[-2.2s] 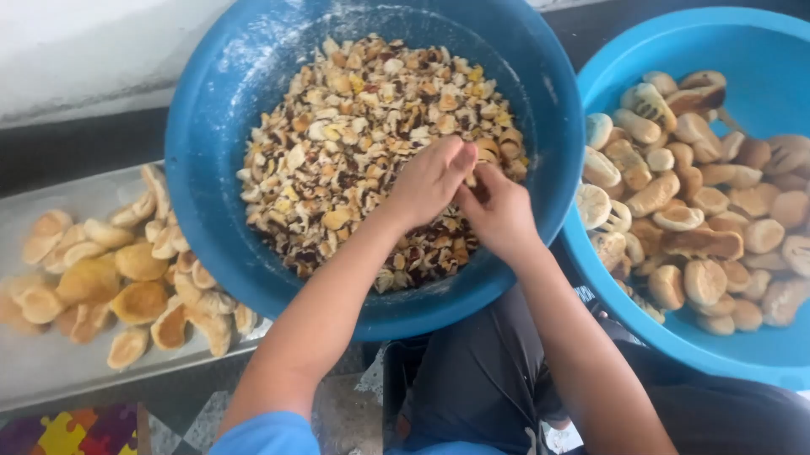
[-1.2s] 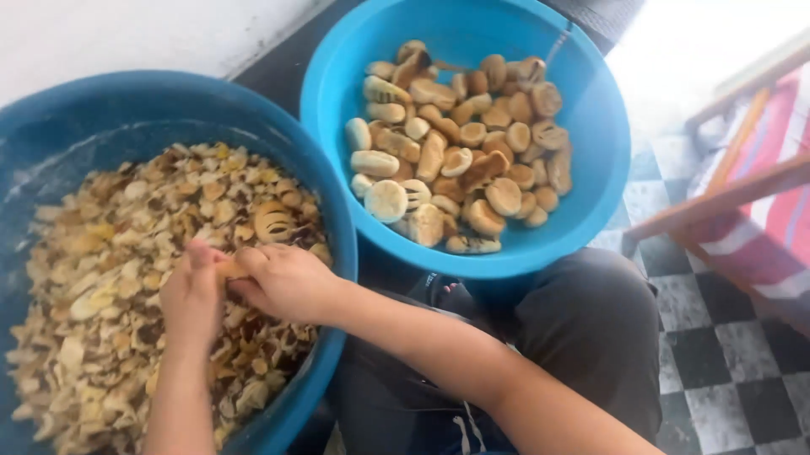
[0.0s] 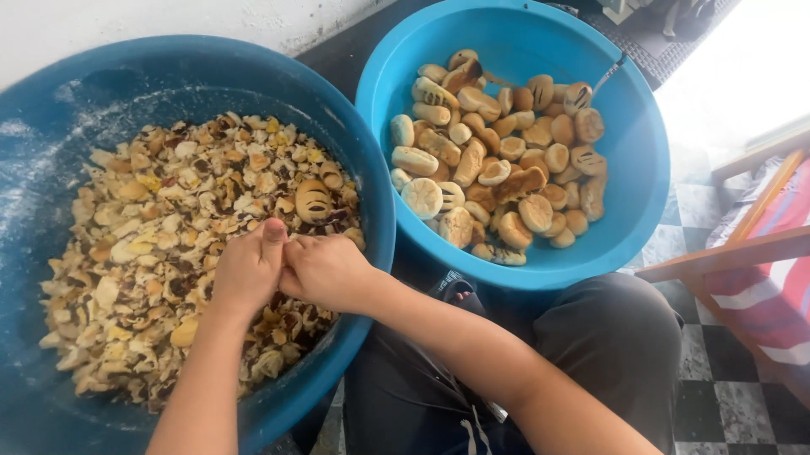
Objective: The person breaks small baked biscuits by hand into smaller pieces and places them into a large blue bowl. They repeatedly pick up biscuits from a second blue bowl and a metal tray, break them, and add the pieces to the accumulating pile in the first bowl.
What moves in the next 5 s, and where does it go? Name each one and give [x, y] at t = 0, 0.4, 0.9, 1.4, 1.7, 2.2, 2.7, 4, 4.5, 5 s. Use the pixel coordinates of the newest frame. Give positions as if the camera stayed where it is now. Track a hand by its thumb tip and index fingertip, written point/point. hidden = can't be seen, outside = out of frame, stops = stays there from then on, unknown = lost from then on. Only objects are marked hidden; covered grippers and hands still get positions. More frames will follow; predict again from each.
dark-filled biscuit piece: [281, 257] [275, 245] [267, 232] [266, 243] [280, 250] [262, 235] [258, 221] [212, 218] [269, 231] [271, 239]
left hand: [277, 215]/[285, 256] [257, 201]/[267, 218] [266, 204]/[265, 231] [247, 198]/[270, 228] [274, 203]/[285, 243] [235, 194]/[262, 209] [274, 221]/[264, 203] [217, 197]/[226, 224] [269, 220]/[268, 222] [274, 222]/[275, 228]
right hand: [281, 270]/[302, 270] [321, 208]/[310, 214] [284, 244]/[304, 262] [271, 265]/[278, 238] [276, 271]/[302, 265] [296, 260]/[279, 249] [279, 249]/[285, 206] [289, 283]/[288, 276] [281, 249]/[287, 230] [275, 252]/[297, 254]

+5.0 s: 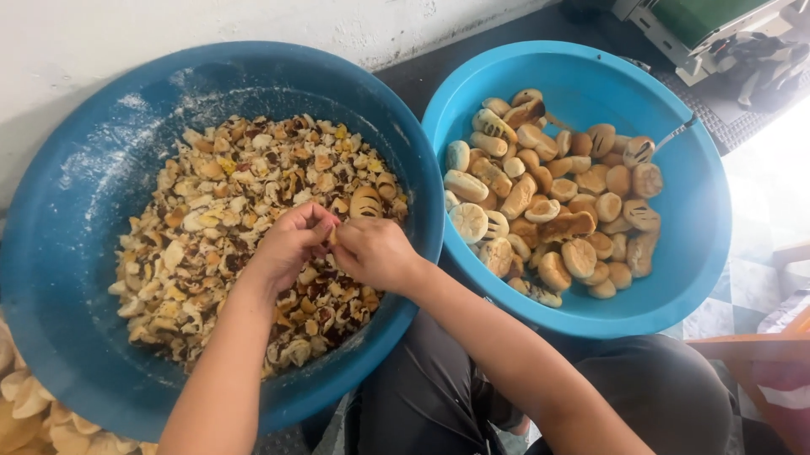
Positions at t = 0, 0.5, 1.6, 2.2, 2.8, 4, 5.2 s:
dark-filled biscuit piece: [330, 235] [306, 225] [353, 208] hidden hidden hidden hidden
golden slitted biscuit with purple filling: [366, 203] [366, 203] hidden [361, 208] [362, 196] [325, 230] [325, 256]
left hand: [336, 220]/[335, 225] [318, 214]/[317, 209] [355, 228]/[350, 215] [310, 218]/[315, 206] [384, 213]/[353, 179] [316, 209]/[317, 216] [335, 230]/[337, 221]
right hand: [333, 247]/[351, 253] [344, 233]/[339, 237] [362, 216]/[362, 212] [363, 206]/[357, 205] [397, 198]/[389, 182] [347, 226]/[348, 203] [381, 200]/[369, 198]

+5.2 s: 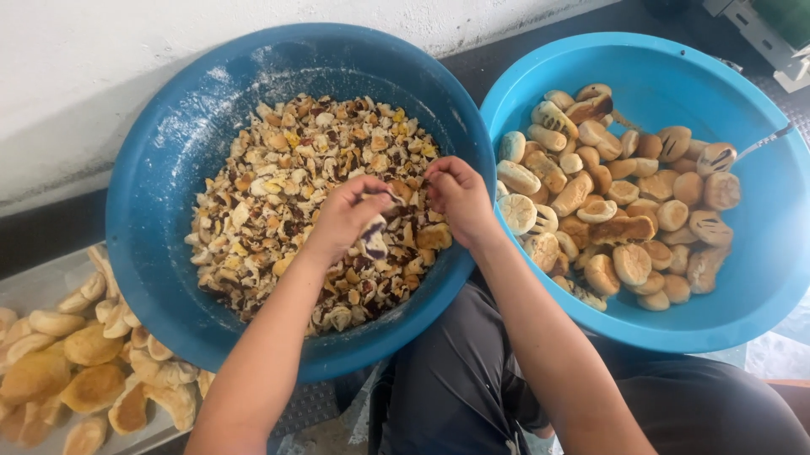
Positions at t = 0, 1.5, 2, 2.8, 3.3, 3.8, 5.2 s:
golden slitted biscuit with purple filling: [376, 227] [373, 238] [371, 238] [371, 236] [370, 200] [379, 209] [393, 209]
left hand: [390, 202]/[392, 193] [390, 201]/[391, 197] [388, 202]/[388, 201] [391, 211]/[392, 210] [358, 165]/[368, 182] [385, 175]/[385, 196] [394, 185]/[397, 202]
right hand: [436, 178]/[424, 174] [386, 227]/[390, 207] [399, 216]/[398, 216] [393, 219]/[391, 211] [386, 215]/[389, 199] [387, 219]/[387, 216] [389, 229]/[408, 229]

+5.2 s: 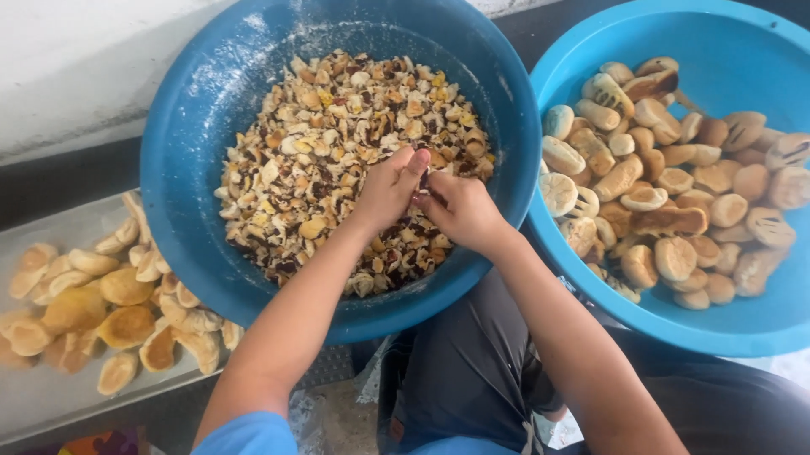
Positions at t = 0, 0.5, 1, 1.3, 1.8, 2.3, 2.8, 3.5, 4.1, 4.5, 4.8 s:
golden slitted biscuit with purple filling: [423, 181] [402, 163] [422, 178] [429, 173] [417, 180] [402, 175] [412, 185] [391, 186] [416, 180] [420, 181] [413, 186]
left hand: [426, 155]/[426, 174] [404, 142]/[403, 168] [442, 168]/[429, 192] [424, 150]/[417, 176] [438, 185]/[433, 167] [405, 154]/[403, 151] [421, 180]/[421, 175] [403, 165]/[408, 163] [431, 164]/[416, 178] [419, 152]/[424, 172] [417, 156]/[427, 186]
right hand: [417, 202]/[436, 204] [437, 211]/[423, 177] [420, 198]/[432, 202] [455, 165]/[437, 160] [432, 168]/[427, 171] [445, 179]/[429, 165] [417, 192]/[425, 187] [448, 169]/[446, 165] [398, 208]/[416, 198] [412, 193]/[430, 206] [409, 207]/[428, 213]

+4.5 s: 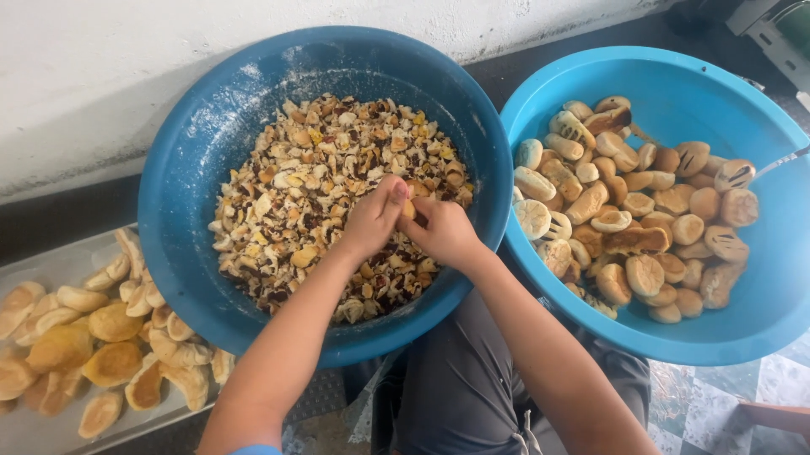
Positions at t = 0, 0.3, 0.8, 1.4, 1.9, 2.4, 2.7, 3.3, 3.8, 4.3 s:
golden slitted biscuit with purple filling: [408, 207] [401, 212] [397, 194] [402, 207] [396, 192] [404, 211] [393, 225] [401, 206] [400, 211] [397, 202]
left hand: [406, 181]/[411, 199] [404, 185]/[415, 212] [394, 179]/[386, 193] [404, 178]/[419, 200] [411, 191]/[402, 185] [417, 193]/[408, 216] [404, 184]/[406, 218] [412, 189]/[400, 190] [407, 185]/[399, 208] [406, 198]/[401, 195]
right hand: [400, 218]/[417, 230] [398, 232]/[416, 237] [408, 223]/[404, 207] [410, 213]/[417, 226] [408, 214]/[412, 178] [396, 233]/[416, 231] [401, 232]/[408, 237] [398, 227]/[411, 210] [405, 217]/[412, 228] [405, 218]/[412, 184]

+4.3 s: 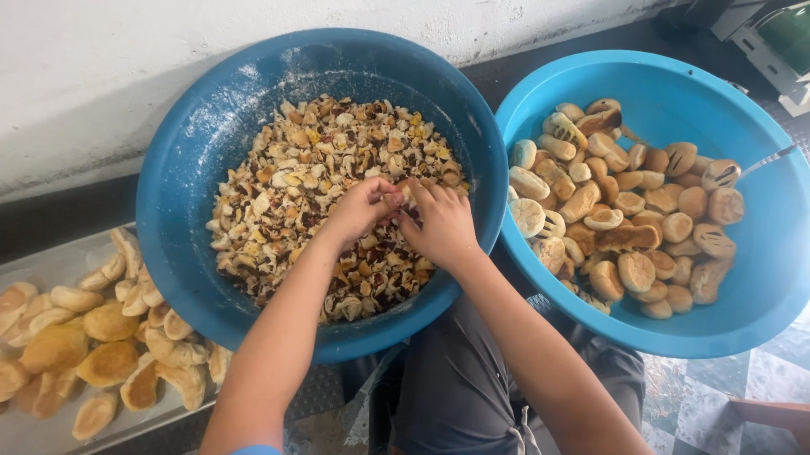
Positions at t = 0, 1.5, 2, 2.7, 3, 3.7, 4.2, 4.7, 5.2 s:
pale round flat biscuit: [525, 217] [525, 217] [525, 217] [525, 217] [529, 209] [411, 199] [403, 199] [398, 222] [401, 207]
left hand: [405, 196]/[399, 194] [411, 206]/[413, 197] [396, 199]/[404, 204] [384, 215]/[381, 192] [388, 215]/[380, 195] [431, 219]/[424, 174] [416, 221]/[406, 201] [377, 253]/[413, 215] [430, 232]/[413, 188]
right hand: [403, 216]/[410, 182] [402, 224]/[401, 201] [403, 210]/[403, 208] [524, 201]/[536, 176] [520, 217]/[528, 194] [399, 176]/[413, 167] [386, 199]/[404, 223] [388, 228]/[418, 246] [412, 222]/[417, 196]

